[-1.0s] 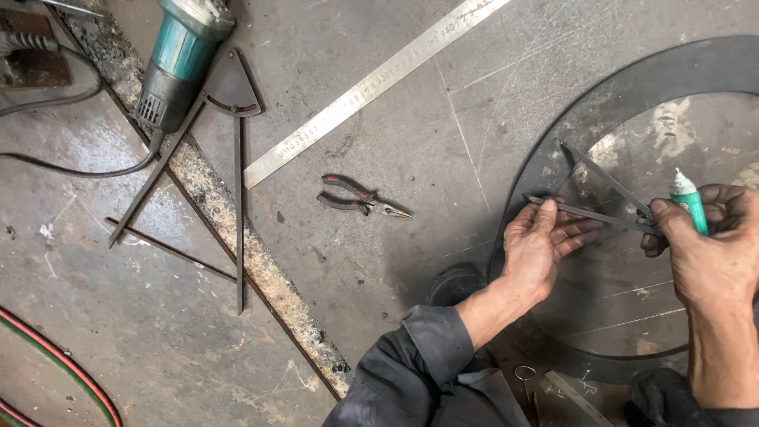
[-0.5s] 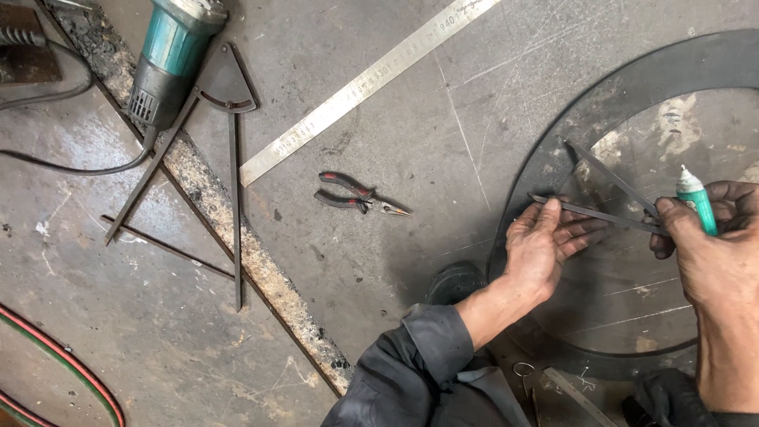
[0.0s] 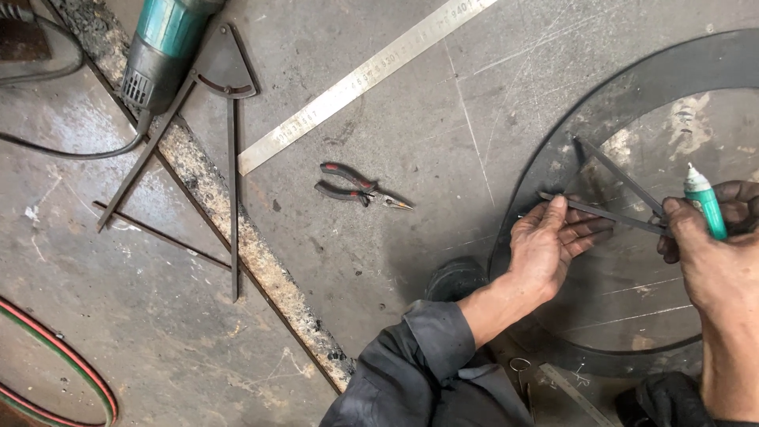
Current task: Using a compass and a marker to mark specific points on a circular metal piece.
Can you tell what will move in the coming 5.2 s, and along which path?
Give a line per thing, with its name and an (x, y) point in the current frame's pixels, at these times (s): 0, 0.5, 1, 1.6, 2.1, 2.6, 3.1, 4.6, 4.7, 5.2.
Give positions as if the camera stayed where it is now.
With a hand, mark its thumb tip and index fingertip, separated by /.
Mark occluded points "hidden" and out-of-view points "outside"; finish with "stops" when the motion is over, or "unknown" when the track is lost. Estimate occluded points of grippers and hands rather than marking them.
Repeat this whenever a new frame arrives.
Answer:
small metal divider compass: (629, 205) (624, 205) (624, 205) (595, 336) (601, 334) (598, 330) (589, 311) (666, 259) (661, 265) (625, 209)
teal marker with white tip: (704, 203) (704, 193) (699, 194) (561, 203) (575, 202) (564, 201) (650, 206) (729, 255) (726, 259) (675, 194)
large dark metal ring: (595, 115) (595, 115) (595, 115) (595, 115) (595, 115) (595, 115) (595, 115) (615, 100) (625, 99) (659, 112)
left hand: (557, 198)/(574, 204) (557, 198)/(583, 205) (557, 199)/(575, 208) (574, 299)/(568, 306) (579, 298)/(567, 310) (576, 294)/(573, 302) (560, 281)/(567, 287) (562, 260)/(514, 192) (558, 242)/(527, 176) (561, 203)/(552, 168)
right hand: (673, 203)/(702, 202) (674, 201)/(671, 218) (670, 199)/(685, 204) (559, 215)/(566, 197) (569, 210)/(578, 195) (560, 208)/(571, 196) (643, 221)/(661, 209) (689, 257)/(704, 246) (686, 258)/(699, 251) (647, 203)/(659, 191)

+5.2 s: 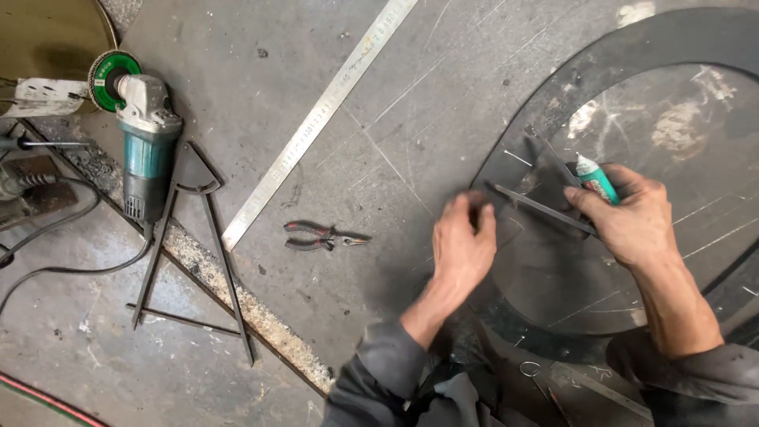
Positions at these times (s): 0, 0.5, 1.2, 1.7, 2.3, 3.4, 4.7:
small metal divider compass: (557, 202) (558, 200) (556, 198) (571, 198) (568, 198) (555, 299) (555, 315)
teal marker with white tip: (595, 179) (595, 175) (593, 172) (604, 163) (601, 163) (536, 194) (537, 157)
large dark metal ring: (560, 97) (560, 97) (560, 97) (560, 97) (560, 97) (560, 97) (524, 138)
left hand: (494, 210)/(478, 182) (506, 195)/(517, 199) (507, 194)/(518, 198) (520, 195)/(536, 201) (517, 194)/(538, 197) (515, 272)/(527, 275) (516, 286)/(528, 291)
right hand: (571, 193)/(585, 178) (573, 187)/(583, 175) (570, 186)/(579, 173) (587, 182)/(599, 173) (584, 182)/(592, 173) (529, 204)/(541, 189) (555, 164)/(553, 138)

